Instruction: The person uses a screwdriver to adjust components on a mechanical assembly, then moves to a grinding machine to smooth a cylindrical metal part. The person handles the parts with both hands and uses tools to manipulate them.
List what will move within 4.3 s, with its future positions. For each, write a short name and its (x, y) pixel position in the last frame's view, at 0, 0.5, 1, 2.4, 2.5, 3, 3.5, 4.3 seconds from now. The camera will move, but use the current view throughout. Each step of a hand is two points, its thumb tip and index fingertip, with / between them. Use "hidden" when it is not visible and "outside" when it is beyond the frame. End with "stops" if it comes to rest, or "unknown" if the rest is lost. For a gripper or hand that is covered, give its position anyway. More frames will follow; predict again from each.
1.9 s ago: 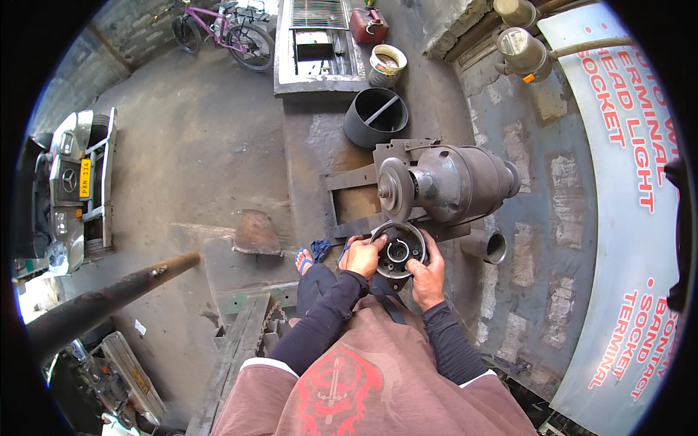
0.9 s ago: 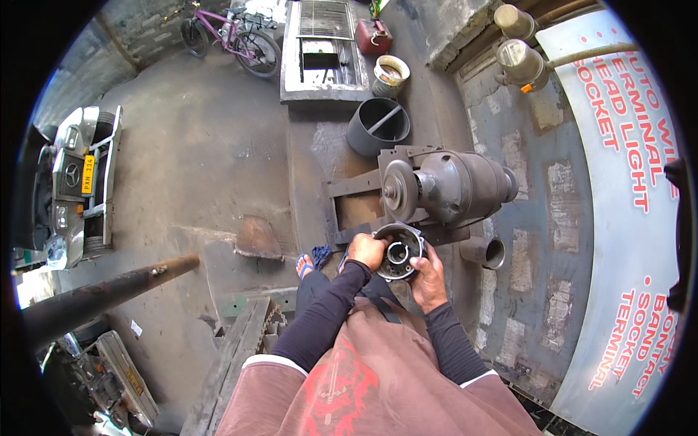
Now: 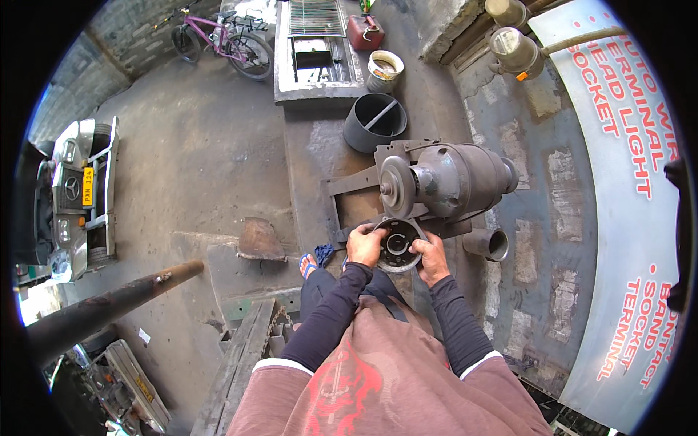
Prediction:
round metal housing: (397, 244) (405, 250) (395, 240) (380, 226) (392, 229) hidden hidden (379, 229)
left hand: (383, 227)/(374, 224) (396, 234)/(394, 232) (383, 234)/(388, 233) (376, 223)/(373, 225) (393, 230)/(389, 232) (365, 199)/(362, 205) (382, 206)/(389, 220) (348, 210)/(355, 224)
right hand: (412, 242)/(406, 231) (419, 254)/(419, 234) (410, 244)/(405, 229) (370, 243)/(383, 236) (388, 252)/(393, 237) (391, 226)/(389, 210) (383, 222)/(383, 204) (379, 248)/(384, 219)

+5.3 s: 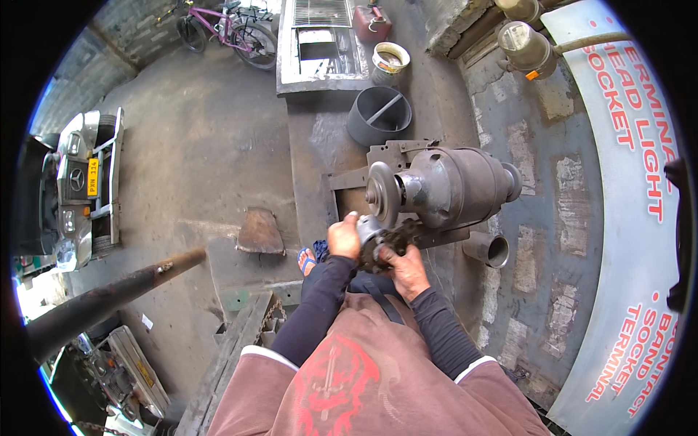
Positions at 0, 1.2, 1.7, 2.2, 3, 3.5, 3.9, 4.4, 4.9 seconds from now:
round metal housing: (382, 242) (375, 245) (371, 243) (377, 242) (388, 218) (379, 240) (375, 250) (365, 245) (361, 247)
left hand: (348, 210)/(353, 231) (351, 223)/(358, 227) (341, 221)/(358, 222) (356, 232)/(360, 228) (375, 207)/(382, 212) (359, 221)/(374, 224) (349, 230)/(365, 233) (336, 225)/(353, 227) (322, 229)/(337, 231)
right hand: (376, 248)/(381, 236) (364, 268)/(385, 224) (368, 254)/(380, 225) (377, 263)/(383, 228) (382, 235)/(388, 213) (385, 255)/(389, 228) (380, 261)/(388, 231) (367, 252)/(378, 227) (358, 267)/(377, 219)

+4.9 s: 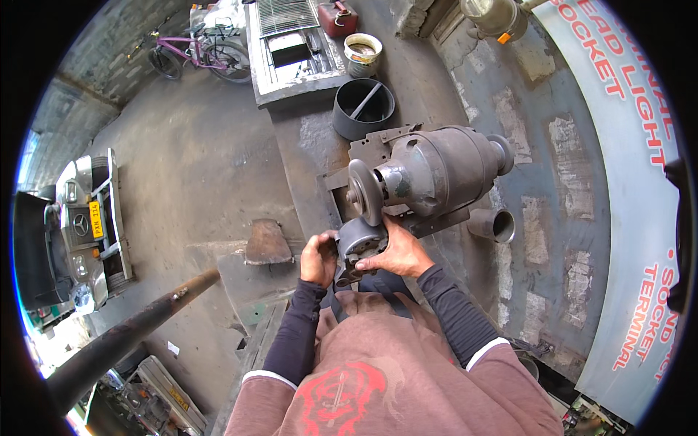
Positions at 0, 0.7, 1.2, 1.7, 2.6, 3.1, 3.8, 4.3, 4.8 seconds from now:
round metal housing: (361, 246) (362, 244) (365, 243) (366, 252) (380, 245) (380, 246) (373, 252) (388, 249) (392, 245)
left hand: (321, 233)/(336, 233) (331, 226)/(341, 239) (339, 220)/(347, 222) (339, 222)/(353, 228) (349, 209)/(354, 216) (341, 220)/(334, 212) (343, 224)/(354, 227) (355, 217)/(365, 231) (357, 228)/(366, 233)
right hand: (359, 267)/(373, 215) (367, 248)/(371, 226) (364, 246)/(370, 222) (367, 256)/(375, 227) (388, 242)/(387, 230) (390, 251)/(388, 231) (374, 265)/(384, 229) (388, 260)/(392, 232) (394, 261)/(397, 234)

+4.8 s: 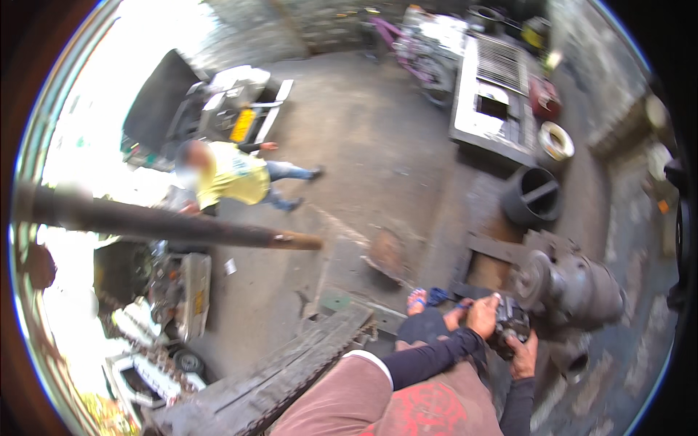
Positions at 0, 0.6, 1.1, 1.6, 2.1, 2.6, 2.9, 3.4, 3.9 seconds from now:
right hand: (507, 338)/(517, 318) (520, 337)/(524, 316) (517, 325)/(519, 306) (518, 334)/(516, 316) (518, 329)/(518, 312) (523, 328)/(513, 316) (524, 330)/(509, 317) (535, 314)/(517, 309) (537, 306)/(508, 305)

